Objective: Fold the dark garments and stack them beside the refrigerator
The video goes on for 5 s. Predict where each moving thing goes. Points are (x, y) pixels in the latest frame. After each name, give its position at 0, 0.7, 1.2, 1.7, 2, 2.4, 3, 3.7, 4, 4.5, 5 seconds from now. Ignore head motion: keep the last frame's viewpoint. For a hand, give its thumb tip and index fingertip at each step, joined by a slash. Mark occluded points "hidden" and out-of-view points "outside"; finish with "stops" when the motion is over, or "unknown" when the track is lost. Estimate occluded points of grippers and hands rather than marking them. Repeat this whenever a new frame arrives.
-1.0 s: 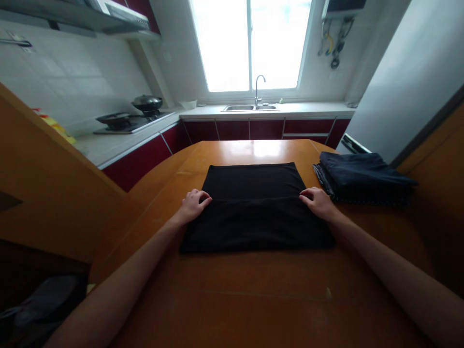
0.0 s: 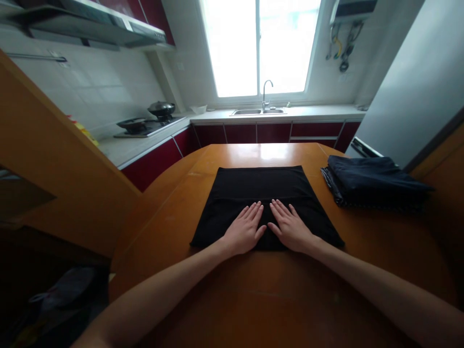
black garment: (264, 205) (264, 205) (264, 207) (267, 239) (267, 249) (265, 213) (265, 213) (263, 212) (263, 212) (264, 211) (261, 165)
left hand: (266, 227)/(265, 208) (222, 232)/(227, 211) (199, 241)/(217, 231) (181, 289)/(205, 276) (173, 277)/(187, 270) (213, 191)/(213, 191) (219, 189)/(217, 191) (260, 205)/(261, 194) (229, 193)/(228, 185) (225, 194)/(221, 190) (210, 167)/(209, 166)
right hand: (269, 224)/(268, 205) (313, 225)/(308, 206) (333, 241)/(313, 231) (361, 298)/(336, 284) (377, 275)/(363, 266) (315, 187)/(315, 185) (307, 187)/(308, 187) (264, 207)/(264, 194) (293, 192)/(294, 185) (300, 195)/(306, 191) (318, 162)/(318, 162)

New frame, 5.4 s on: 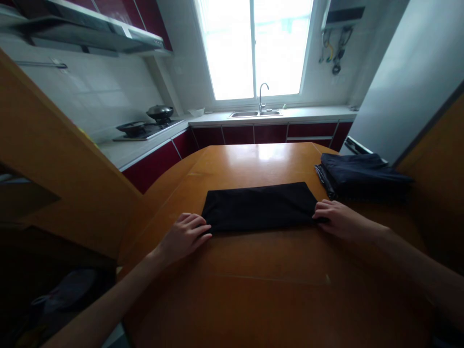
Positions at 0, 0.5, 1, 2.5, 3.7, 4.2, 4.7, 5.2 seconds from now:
black garment: (260, 207) (260, 208) (260, 208) (282, 202) (246, 210) (246, 212) (248, 211) (244, 208)
left hand: (209, 231)/(214, 226) (265, 203)/(264, 190) (223, 201)/(219, 192) (286, 202)/(278, 190) (230, 208)/(228, 193) (231, 198)/(231, 187) (242, 202)/(236, 190) (248, 244)/(259, 228)
right hand: (318, 220)/(313, 222) (264, 197)/(261, 185) (292, 191)/(296, 182) unknown

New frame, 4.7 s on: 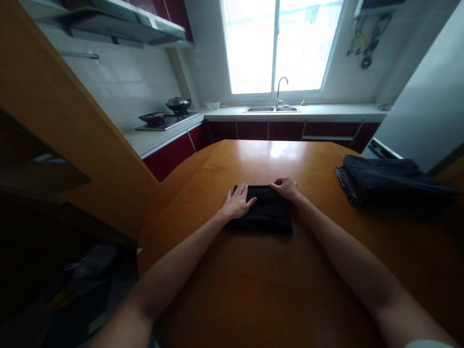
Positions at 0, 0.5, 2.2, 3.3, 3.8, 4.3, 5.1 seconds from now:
black garment: (261, 208) (259, 204) (251, 206) (358, 158) (447, 139) (413, 139) (395, 167)
left hand: (256, 198)/(250, 186) (261, 241)/(273, 226) (238, 194)/(236, 181) (311, 163)/(317, 165) (365, 147)/(356, 143) (362, 131)/(347, 125) (367, 158)/(364, 145)
right hand: (270, 183)/(273, 187) (279, 224)/(268, 208) unknown

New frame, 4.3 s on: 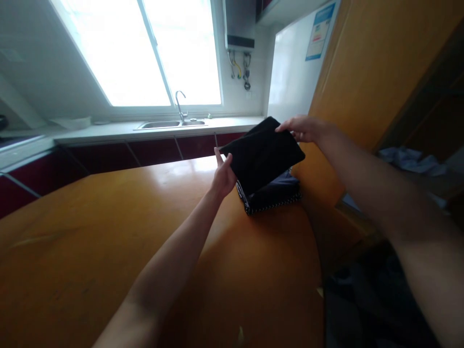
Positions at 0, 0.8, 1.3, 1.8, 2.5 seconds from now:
black garment: (262, 155) (268, 174) (269, 177) (269, 177) (268, 180)
left hand: (229, 153)/(222, 146) (250, 171)/(247, 159) (253, 170)/(247, 161) (258, 182)/(256, 170) (263, 172)/(256, 166)
right hand: (276, 131)/(279, 130) (278, 157)/(280, 157) (276, 163)/(281, 164) (279, 170)/(285, 166) (267, 153)/(269, 147)

